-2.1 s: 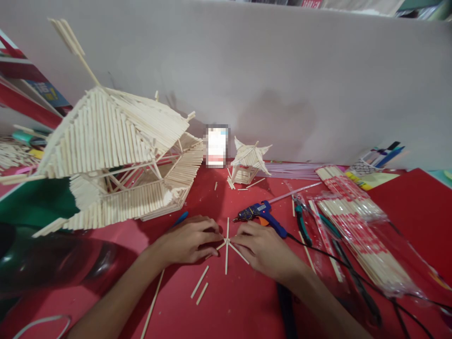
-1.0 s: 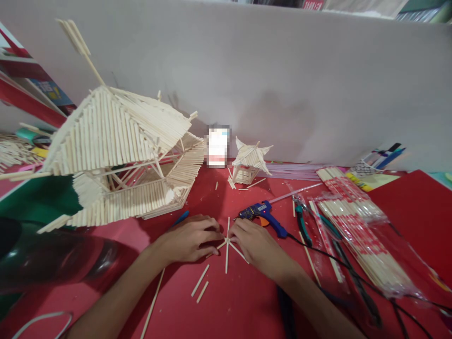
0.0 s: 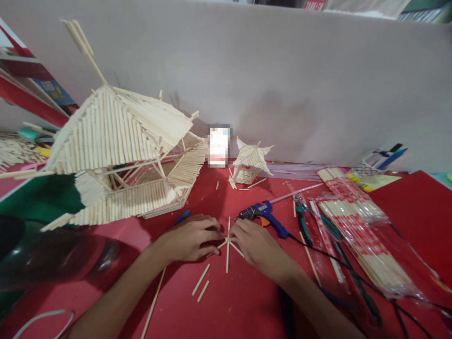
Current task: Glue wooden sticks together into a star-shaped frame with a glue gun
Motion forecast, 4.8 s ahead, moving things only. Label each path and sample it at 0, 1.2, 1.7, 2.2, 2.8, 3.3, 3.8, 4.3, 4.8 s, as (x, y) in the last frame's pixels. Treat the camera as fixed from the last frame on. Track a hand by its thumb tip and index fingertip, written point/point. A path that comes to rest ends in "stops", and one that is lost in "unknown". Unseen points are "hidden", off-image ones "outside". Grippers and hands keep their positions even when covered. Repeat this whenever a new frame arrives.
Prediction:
dark blue cutting pliers: (287, 309) (287, 309) (287, 309) (287, 309) (287, 309) (287, 309) (287, 309) (290, 288) (288, 289)
short wooden stick: (203, 291) (203, 291) (203, 291) (203, 291) (203, 291) (203, 291) (206, 278) (209, 264) (212, 248)
left hand: (221, 254)/(225, 242) (221, 254)/(225, 242) (221, 252)/(227, 238) (217, 237)/(223, 235) (211, 235)/(210, 241) (203, 287)/(204, 284) (202, 293)/(203, 290) (203, 302)/(212, 273) (216, 253)/(217, 238)
right hand: (232, 238)/(231, 241) (231, 239)/(232, 242) (241, 240)/(239, 238) (239, 247)/(237, 241) (266, 219)/(277, 216) (271, 213)/(271, 212) (268, 218)/(272, 214) (281, 286)/(293, 264) (285, 295)/(284, 270)

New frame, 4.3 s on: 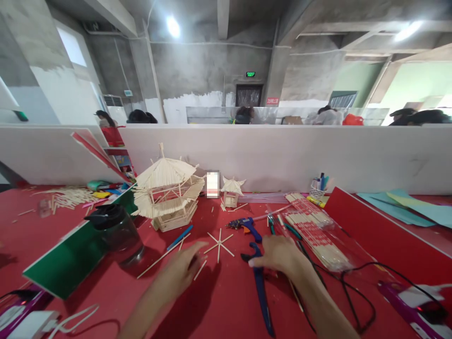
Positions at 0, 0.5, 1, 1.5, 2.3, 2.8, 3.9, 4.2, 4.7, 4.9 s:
dark blue cutting pliers: (256, 258) (257, 262) (228, 238) (223, 244) (224, 246) (223, 248) stops
short wooden stick: (207, 245) (208, 232) (210, 235) (207, 237) (211, 239) hidden hidden hidden hidden hidden
left hand: (202, 257)/(208, 249) (209, 232)/(211, 228) (211, 237)/(210, 230) (212, 238)/(212, 232) (214, 241)/(213, 234) (214, 251)/(217, 242) (210, 252)/(215, 247) (209, 252)/(216, 246) (210, 251)/(214, 245) (210, 249)/(215, 247)
right hand: (253, 261)/(263, 251) (257, 270)/(259, 258) (235, 246)/(228, 236) (230, 250)/(221, 242) (229, 251)/(221, 247) (227, 250)/(227, 255) (223, 251)/(229, 263) (223, 251)/(229, 263) (225, 252)/(230, 258) (224, 252)/(232, 257)

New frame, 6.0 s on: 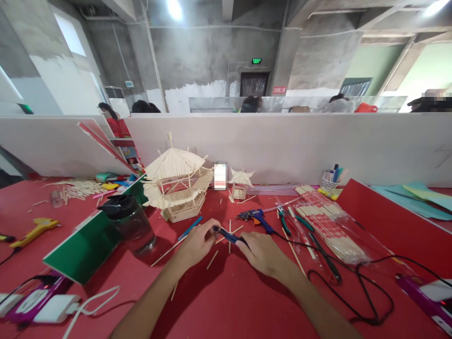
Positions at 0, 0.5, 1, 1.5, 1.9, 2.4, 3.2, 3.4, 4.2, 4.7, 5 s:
dark blue cutting pliers: (230, 237) (230, 238) (229, 238) (228, 239) (227, 239) (226, 238) (220, 241) (223, 242) (273, 244) (277, 256) (281, 256)
left hand: (218, 233)/(222, 232) (220, 234)/(221, 233) (220, 234)/(222, 233) (217, 236)/(222, 236) (216, 237)/(221, 236) (212, 234)/(217, 234) (205, 232)/(202, 235) (208, 232)/(206, 237) (206, 226)/(209, 228) (215, 233)/(214, 238) (217, 234)/(219, 240)
right hand: (237, 241)/(242, 248) (237, 241)/(242, 249) (237, 240)/(243, 248) (236, 241)/(241, 249) (234, 242)/(239, 249) (232, 241)/(237, 244) (217, 244)/(229, 241) (223, 246)/(232, 243) (275, 246)/(286, 246) (267, 255)/(282, 247) (259, 219)/(265, 217)

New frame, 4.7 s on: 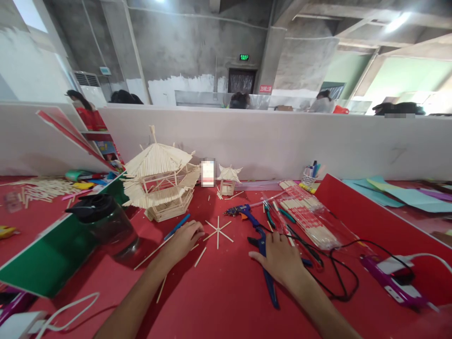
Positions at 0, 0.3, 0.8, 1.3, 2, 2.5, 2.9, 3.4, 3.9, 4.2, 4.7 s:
blue hot glue gun: (244, 210) (245, 210) (249, 199) (249, 201) (242, 220) (245, 226) (240, 221) (241, 226) stops
dark blue cutting pliers: (263, 250) (237, 214) stops
left hand: (203, 232)/(202, 237) (205, 233)/(206, 239) (208, 228)/(213, 231) (208, 226)/(214, 227) (209, 227)/(217, 229) (211, 228)/(216, 231) (212, 229)/(215, 235) stops
right hand: (254, 249)/(268, 241) (246, 215)/(252, 213) (249, 204)/(248, 204) (246, 212)/(245, 212) (238, 227)/(242, 235) (241, 233)/(242, 233) (237, 226)/(240, 237) (239, 232)/(242, 240) (239, 233)/(240, 238) stops

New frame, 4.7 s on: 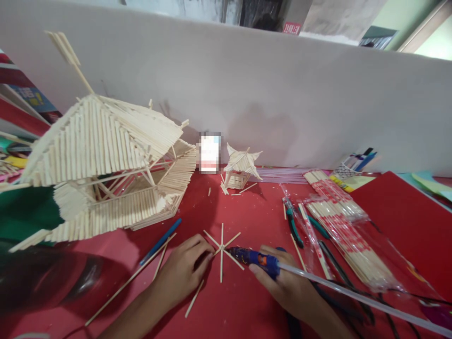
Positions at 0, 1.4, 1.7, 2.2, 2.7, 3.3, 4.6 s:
blue hot glue gun: (261, 261) (264, 267) (271, 254) (275, 226) (250, 211) (248, 201) (250, 202)
left hand: (211, 253)/(215, 260) (212, 253)/(216, 259) (211, 252)/(215, 255) (208, 247)/(211, 253) (207, 246)/(208, 253) (206, 245)/(210, 249) (207, 259)/(211, 257)
right hand: (255, 263)/(252, 261) (255, 269)/(254, 274) (264, 260)/(260, 257) (271, 244)/(276, 244) (256, 223)/(257, 221) (257, 212)/(257, 203) (211, 262)/(220, 253)

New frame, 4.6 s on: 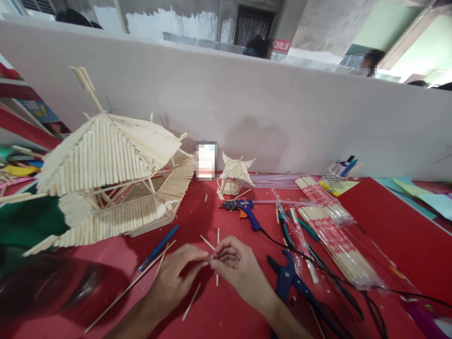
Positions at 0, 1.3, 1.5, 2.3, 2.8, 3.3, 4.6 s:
right hand: (208, 265)/(216, 256) (214, 268)/(208, 276) (216, 271)/(209, 276) (225, 254)/(223, 258) stops

